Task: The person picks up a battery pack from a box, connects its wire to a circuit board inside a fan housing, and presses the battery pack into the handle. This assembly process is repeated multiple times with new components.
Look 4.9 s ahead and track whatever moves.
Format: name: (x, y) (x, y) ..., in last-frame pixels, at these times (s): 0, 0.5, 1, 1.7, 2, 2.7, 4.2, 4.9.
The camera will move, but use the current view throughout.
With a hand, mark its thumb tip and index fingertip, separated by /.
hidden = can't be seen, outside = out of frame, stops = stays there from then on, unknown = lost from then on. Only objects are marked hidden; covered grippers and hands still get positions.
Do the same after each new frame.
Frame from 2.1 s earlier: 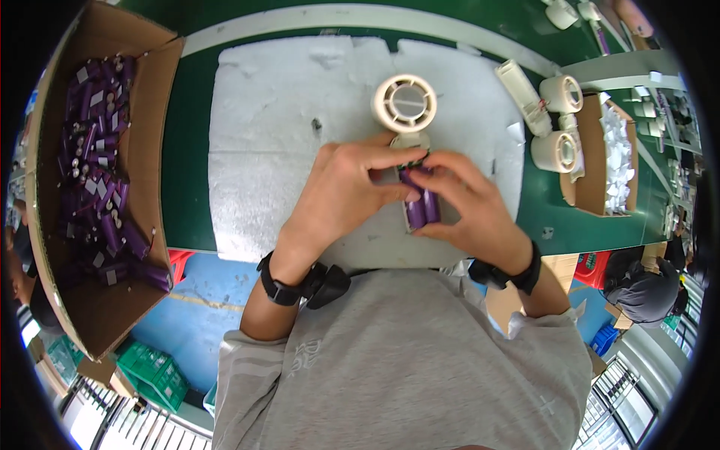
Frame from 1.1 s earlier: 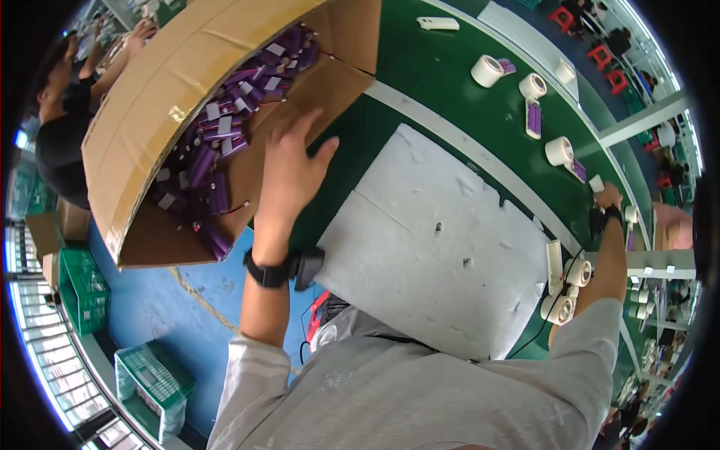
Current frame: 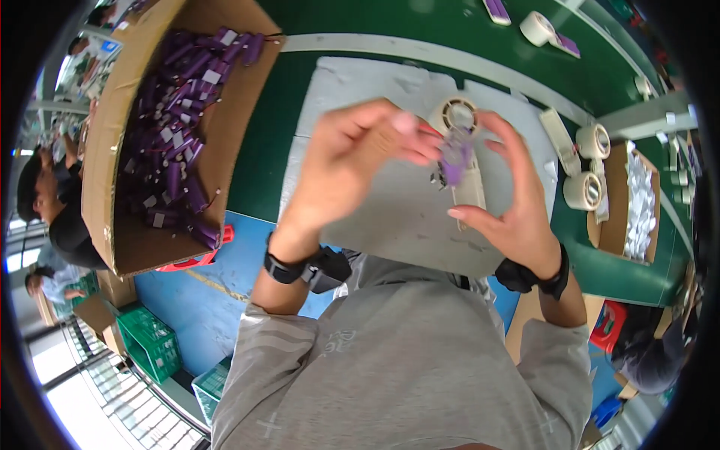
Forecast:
purple battery pack: (454, 156) (473, 183) (470, 185) (488, 184) (492, 163) hidden (483, 166) hidden
left hand: (406, 109)/(418, 123) (435, 183)/(440, 163) (431, 182)/(445, 169) (443, 183)/(442, 174) (449, 172)/(455, 157) (446, 161)/(451, 141) (435, 174)/(443, 139) (444, 164)/(450, 145)
right hand: (467, 188)/(481, 141) (455, 180)/(466, 167) (456, 183)/(462, 169) (458, 181)/(457, 171) (465, 176)/(463, 166) (481, 170)/(482, 174) (454, 161)/(463, 141) (465, 161)/(470, 138)

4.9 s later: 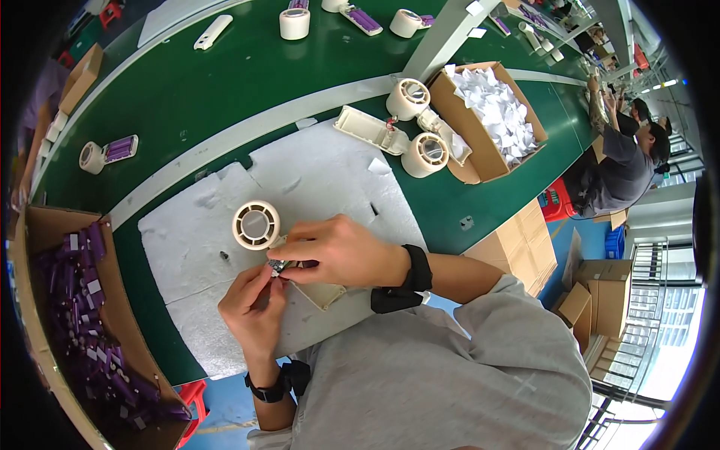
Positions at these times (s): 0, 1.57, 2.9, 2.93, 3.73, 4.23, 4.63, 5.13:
cream handheld fan housing: (277, 250) (277, 250) (289, 276) (290, 275) (287, 273) stops
purple battery pack: hidden (306, 287) (331, 284) (332, 282) (328, 264) (339, 286) (340, 316) (321, 309)
left hand: (278, 282)/(269, 264) (277, 299)/(272, 278) (285, 307)/(281, 286) (286, 307)/(282, 286) (289, 300)/(284, 278) (287, 297)/(281, 275) (291, 298)/(282, 277) (285, 301)/(281, 282)
right hand: (288, 274)/(274, 256) (292, 281)/(277, 272) (354, 275)/(349, 269) (357, 276)/(352, 269) (374, 209)/(366, 192) (351, 301)/(306, 277) (362, 350)/(308, 305) (340, 327)/(299, 303)

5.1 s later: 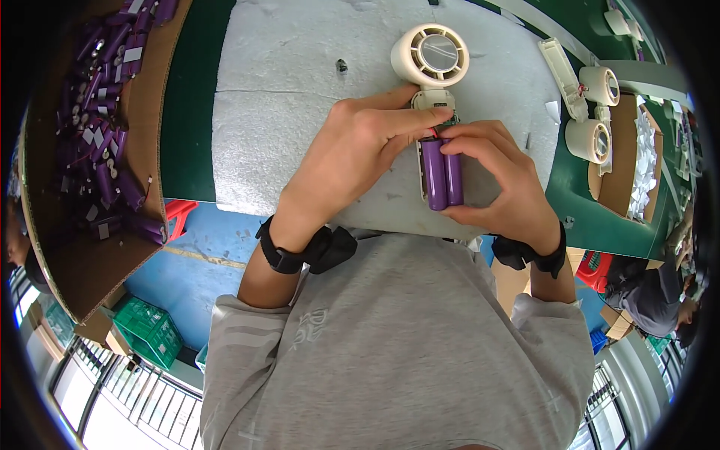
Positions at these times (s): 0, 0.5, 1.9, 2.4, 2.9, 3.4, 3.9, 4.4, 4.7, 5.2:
cream handheld fan housing: (434, 106) (434, 104) outside outside hidden hidden hidden hidden hidden hidden
purple battery pack: (442, 173) (439, 159) outside outside hidden hidden hidden hidden hidden hidden
cream handheld fan housing: (576, 107) (576, 107) (565, 75) (477, 64) (460, 106) stops
purple battery pack: hidden hidden hidden (350, 34) (554, 125) (509, 121) (492, 137) (515, 115) (492, 122) (507, 118)
left hand: (425, 134)/(445, 109) (423, 142)/(444, 107) outside (304, 34)/(335, 16) (500, 120)/(516, 83) (455, 112)/(462, 92) (422, 111)/(447, 98) (458, 141)/(461, 124) (461, 126)/(451, 120) (452, 104)/(438, 119)
right hand: (451, 208)/(444, 147) (446, 189)/(444, 157) (560, 79)/(569, 47) (480, 179)/(458, 161) (572, 107)/(546, 95) (481, 108)/(484, 97) (472, 122)/(473, 117) (487, 111)/(504, 83) (470, 111)/(482, 85) (462, 123)/(467, 109)

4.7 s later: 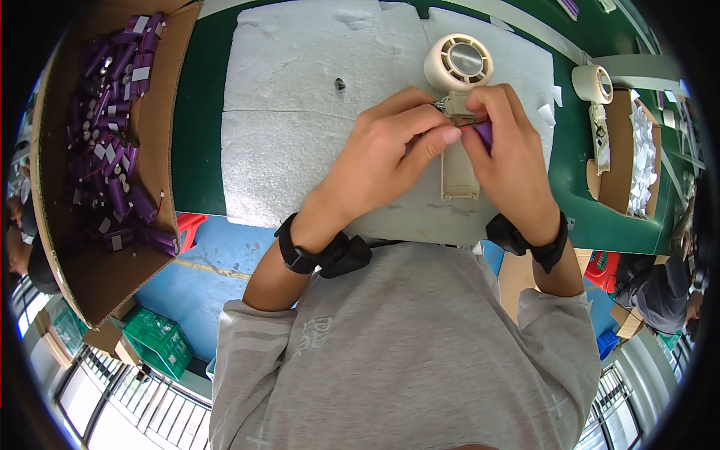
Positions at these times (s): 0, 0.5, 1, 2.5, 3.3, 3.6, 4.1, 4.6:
purple battery pack: (481, 134) (495, 130) (490, 146) (470, 155) (482, 164) (481, 158) (479, 152) (501, 160)
left hand: (451, 141)/(442, 135) (441, 120)/(430, 134) (431, 146)/(439, 115) (421, 135)/(436, 116) (432, 146)/(448, 113) (431, 145)/(448, 110) (430, 140)/(447, 110) (445, 146)/(467, 130)
right hand: (460, 125)/(470, 99) (452, 137)/(456, 123) (448, 145)/(451, 137) (447, 133)/(449, 106) (460, 134)/(461, 114) (459, 133)/(458, 115) (456, 128)/(458, 114) (504, 162)/(515, 152)

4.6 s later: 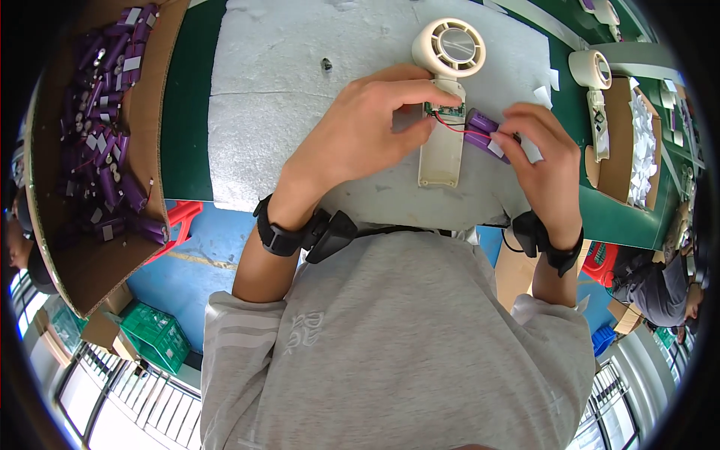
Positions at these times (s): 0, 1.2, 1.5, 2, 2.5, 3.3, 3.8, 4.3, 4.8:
cream handheld fan housing: (446, 101) (458, 90) (450, 82) (437, 84) (428, 78) (428, 79) (425, 77) (426, 72) (420, 59)
purple battery pack: (491, 135) (503, 126) (497, 115) (485, 119) (474, 117) (456, 152) (436, 134) (432, 123) (428, 119)
left hand: (428, 119)/(451, 102) (437, 114)/(462, 89) (432, 107)/(455, 81) (420, 109)/(442, 79) (413, 103)/(433, 76) (417, 105)/(438, 78) (416, 104)/(438, 79) (419, 122)/(433, 77) (410, 108)/(426, 53)
right hand: (494, 137)/(505, 126) (512, 146)/(517, 140) (505, 149)/(510, 141) (521, 133)/(523, 127) (476, 116)/(460, 79) (469, 187)/(449, 109) (450, 169)/(437, 122) (440, 151)/(431, 88) (442, 143)/(425, 75)

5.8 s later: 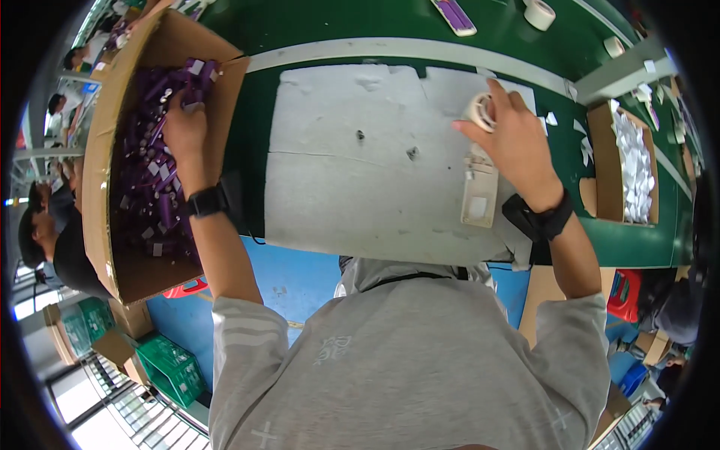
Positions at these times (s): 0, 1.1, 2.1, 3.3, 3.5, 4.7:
purple battery pack: (191, 97) (520, 189) (483, 185) (488, 185) (489, 185) (494, 184)
left hand: (203, 103)/(186, 89) (455, 162)/(463, 138) (441, 166)/(463, 157) (461, 184)/(460, 178) (459, 174)/(455, 179) (445, 186)/(456, 166)
right hand: (470, 126)/(494, 84) (497, 183)/(510, 177) (469, 179)/(470, 171) (459, 199)/(470, 189) (459, 198)/(464, 180) (461, 187)/(466, 182)

